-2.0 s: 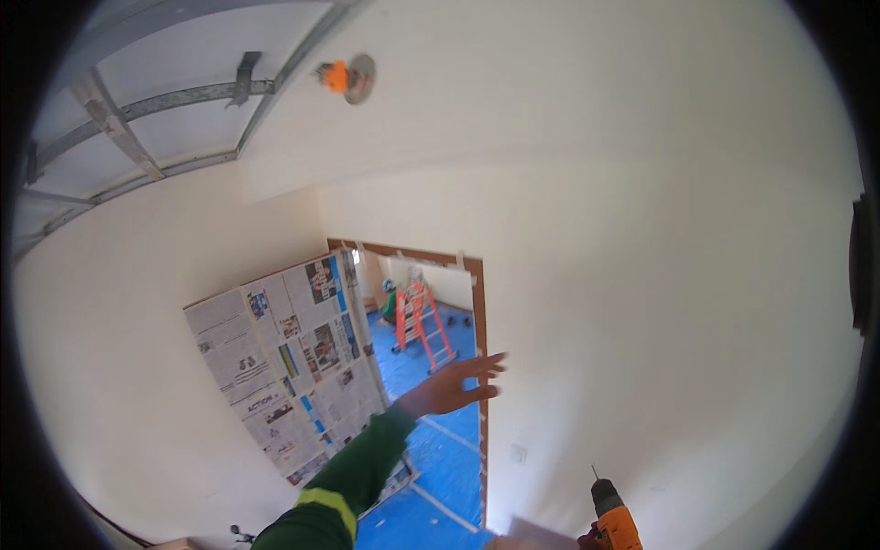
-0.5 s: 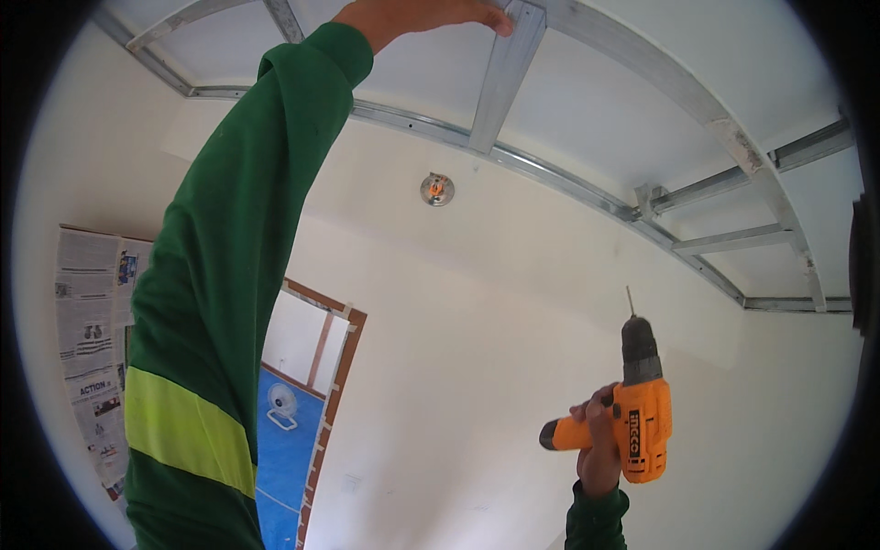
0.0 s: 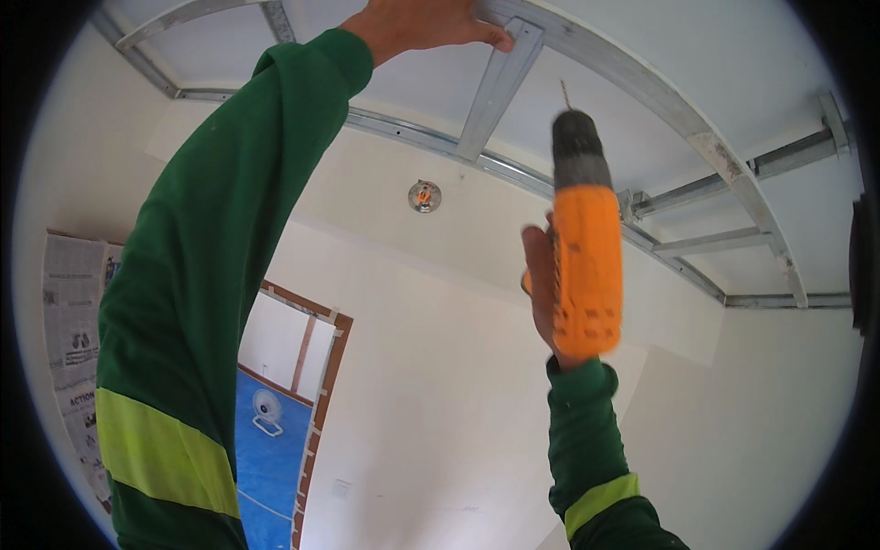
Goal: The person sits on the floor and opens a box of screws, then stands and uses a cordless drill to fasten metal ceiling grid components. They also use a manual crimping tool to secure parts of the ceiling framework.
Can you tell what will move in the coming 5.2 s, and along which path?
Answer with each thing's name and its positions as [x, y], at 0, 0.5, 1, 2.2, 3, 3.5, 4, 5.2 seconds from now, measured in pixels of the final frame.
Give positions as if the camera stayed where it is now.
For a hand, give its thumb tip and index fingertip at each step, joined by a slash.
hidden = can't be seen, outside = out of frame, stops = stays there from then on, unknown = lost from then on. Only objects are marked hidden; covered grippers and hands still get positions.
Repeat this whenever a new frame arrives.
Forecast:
orange cordless drill: [584, 254] [502, 220] [439, 178] [352, 285] [276, 383] [313, 246] [413, 85] [425, 57]
left hand: [507, 42]/outside [505, 38]/outside [460, 24]/outside [533, 10]/outside [516, 5]/outside [511, 18]/outside [513, 32]/[531, 0] [505, 26]/outside
right hand: [527, 238]/[546, 231] [457, 205]/[466, 200] [426, 155]/[421, 153] [384, 305]/[381, 258] [327, 405]/[292, 380] [392, 262]/[354, 218] [504, 78]/[491, 55] [507, 39]/[498, 33]

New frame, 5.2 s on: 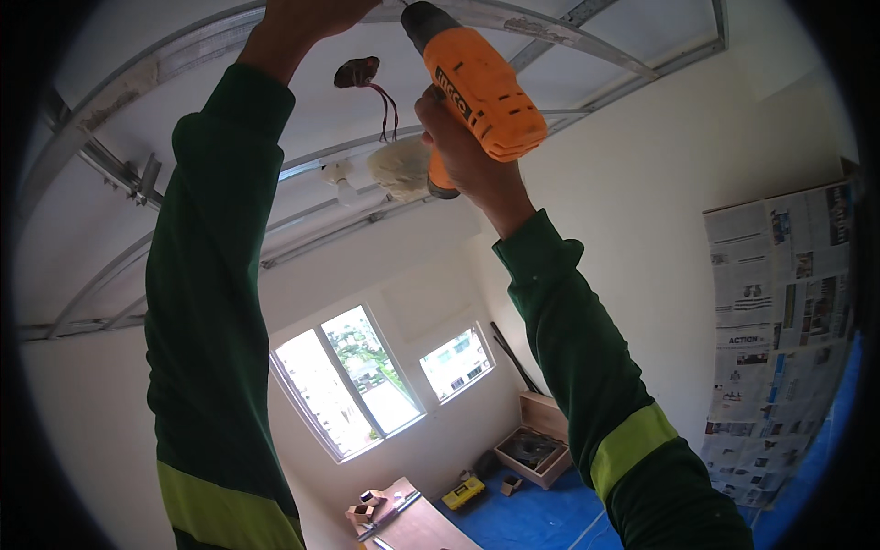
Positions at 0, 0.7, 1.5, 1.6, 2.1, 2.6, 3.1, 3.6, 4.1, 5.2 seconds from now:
orange cordless drill: [477, 89] [480, 83] [478, 83] [480, 83] [479, 85] [482, 88] [465, 99] [509, 77] [495, 96] [501, 90]
right hand: [422, 109]/[428, 116] [427, 102]/[433, 107] [431, 100]/[436, 110] [433, 98]/[438, 108] [433, 113]/[440, 94] [432, 110]/[443, 96] [446, 111]/[462, 86] [477, 98]/[482, 73] [431, 114]/[439, 100] [439, 109]/[446, 92]

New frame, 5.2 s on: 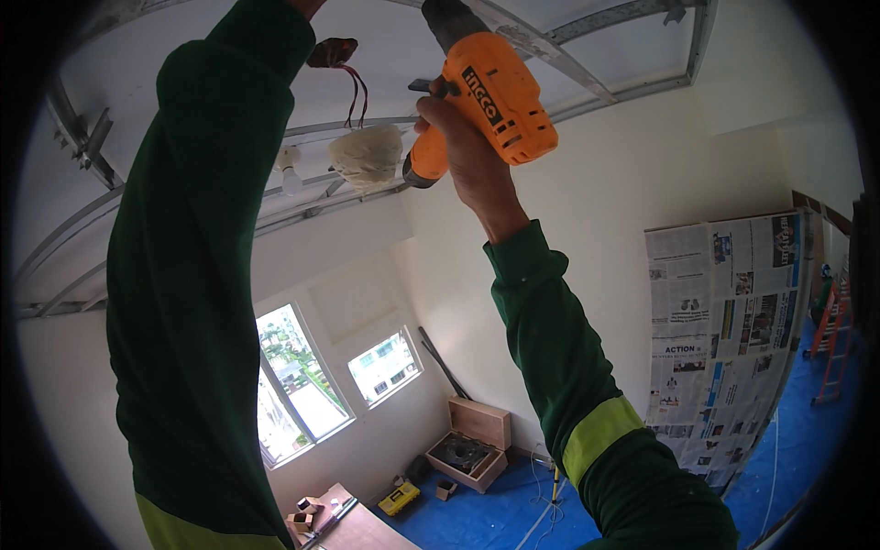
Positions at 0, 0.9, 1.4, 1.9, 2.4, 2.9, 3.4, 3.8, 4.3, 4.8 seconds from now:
orange cordless drill: [491, 96] [482, 95] [483, 93] [483, 91] [482, 88] [481, 85] [488, 82] [479, 84] [501, 75] [480, 88]
right hand: [424, 105]/[433, 89] [420, 109]/[427, 95] [414, 107]/[423, 103] [418, 107]/[425, 103] [421, 105]/[426, 104] [431, 102]/[434, 112] [432, 109]/[445, 86] [439, 104]/[460, 76] [449, 102]/[462, 71] [406, 98]/[416, 92]

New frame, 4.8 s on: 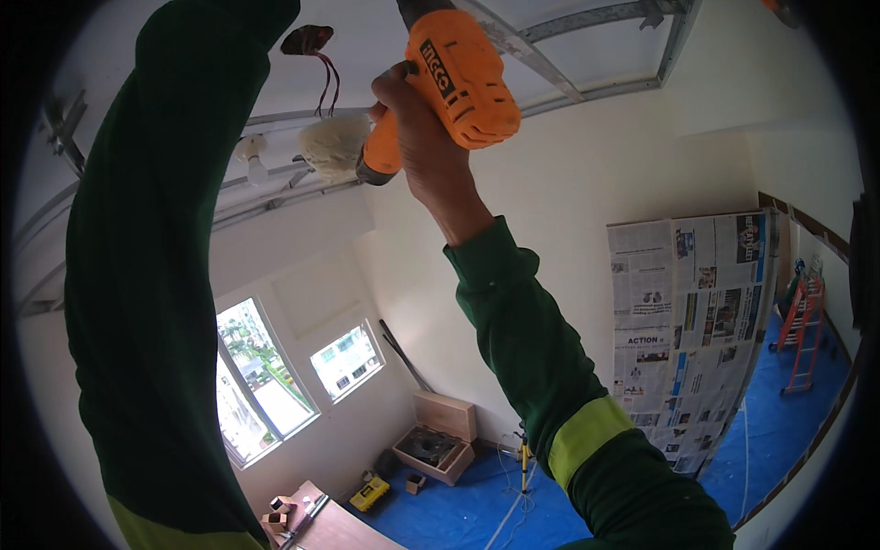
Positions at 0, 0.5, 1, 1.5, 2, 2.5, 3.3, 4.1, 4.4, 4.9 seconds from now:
orange cordless drill: [455, 80] [456, 77] [479, 69] [482, 71] [475, 71] [475, 81] [497, 80] [480, 76] [474, 76] [471, 62]
right hand: [381, 86]/[391, 81] [384, 86]/[392, 87] [410, 82]/[428, 71] [420, 73]/[427, 75] [414, 76]/[418, 78] [409, 90]/[413, 91] [428, 81]/[433, 77] [413, 80]/[417, 76] [408, 82]/[412, 82] [406, 70]/[411, 71]

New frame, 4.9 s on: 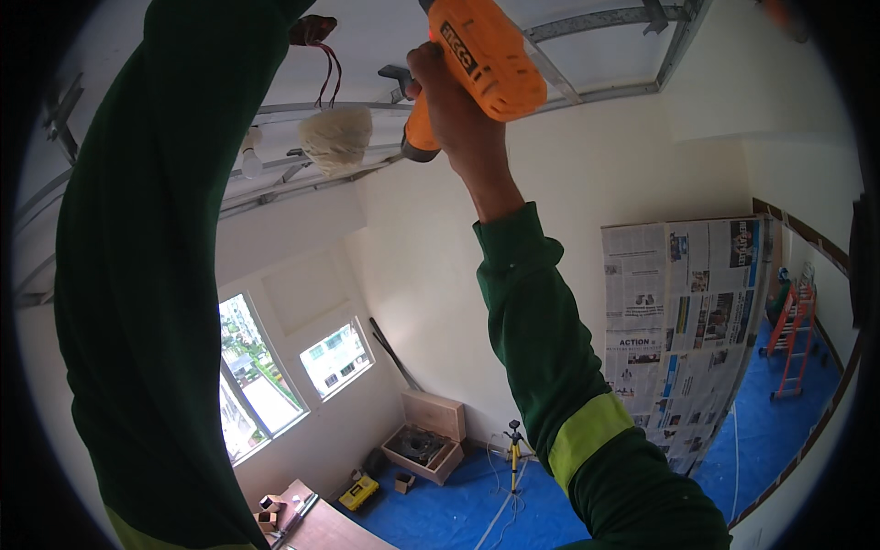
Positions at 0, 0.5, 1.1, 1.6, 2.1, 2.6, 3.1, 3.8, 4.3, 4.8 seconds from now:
orange cordless drill: [481, 58] [461, 50] [469, 48] [484, 48] [476, 55] [564, 204] [674, 449] outside outside outside
left hand: outside outside outside outside outside outside outside [508, 484]/[507, 464] outside outside
right hand: [414, 63]/[419, 64] [405, 67]/[421, 54] [416, 56]/[445, 42] [422, 48]/[463, 33] [413, 65]/[419, 71] [493, 200]/[496, 195] [639, 448]/[639, 435] outside outside outside

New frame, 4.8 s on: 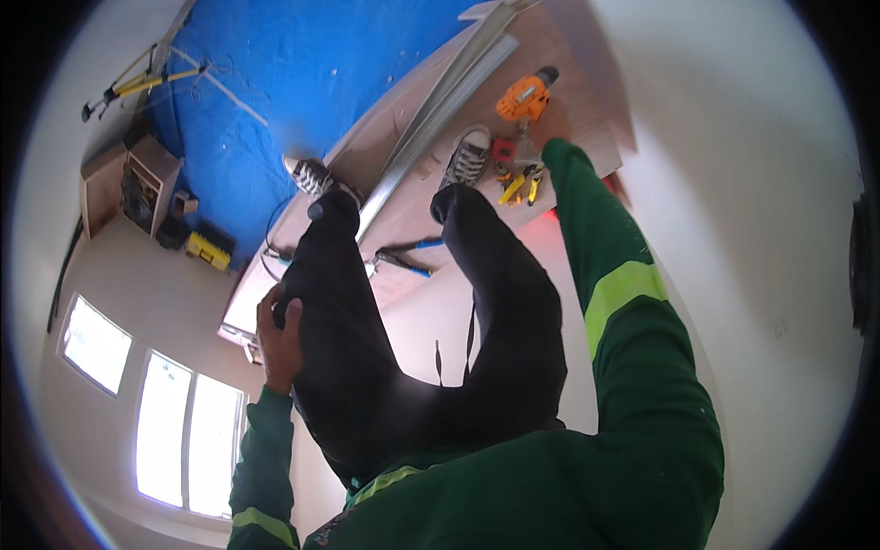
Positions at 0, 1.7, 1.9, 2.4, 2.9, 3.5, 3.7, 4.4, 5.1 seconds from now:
black hand riveter with blue grips: [401, 257] [401, 257] [401, 257] [401, 257] [401, 257] [417, 243] [419, 260] [368, 382] hidden
left hand: [295, 303]/[280, 287] [411, 400]/[404, 388] [400, 418]/[392, 405] [362, 410]/[360, 394] [415, 282]/[410, 282] [426, 258]/[417, 256] [429, 275]/[418, 272] [371, 412]/[354, 410] unknown
right hand: [531, 120]/[545, 104] [764, 196]/[787, 177] [733, 171]/[758, 148] [657, 160]/[683, 123] [515, 305]/[521, 264] [523, 312]/[524, 276] [522, 306]/[528, 270] [425, 382]/[427, 318] unknown

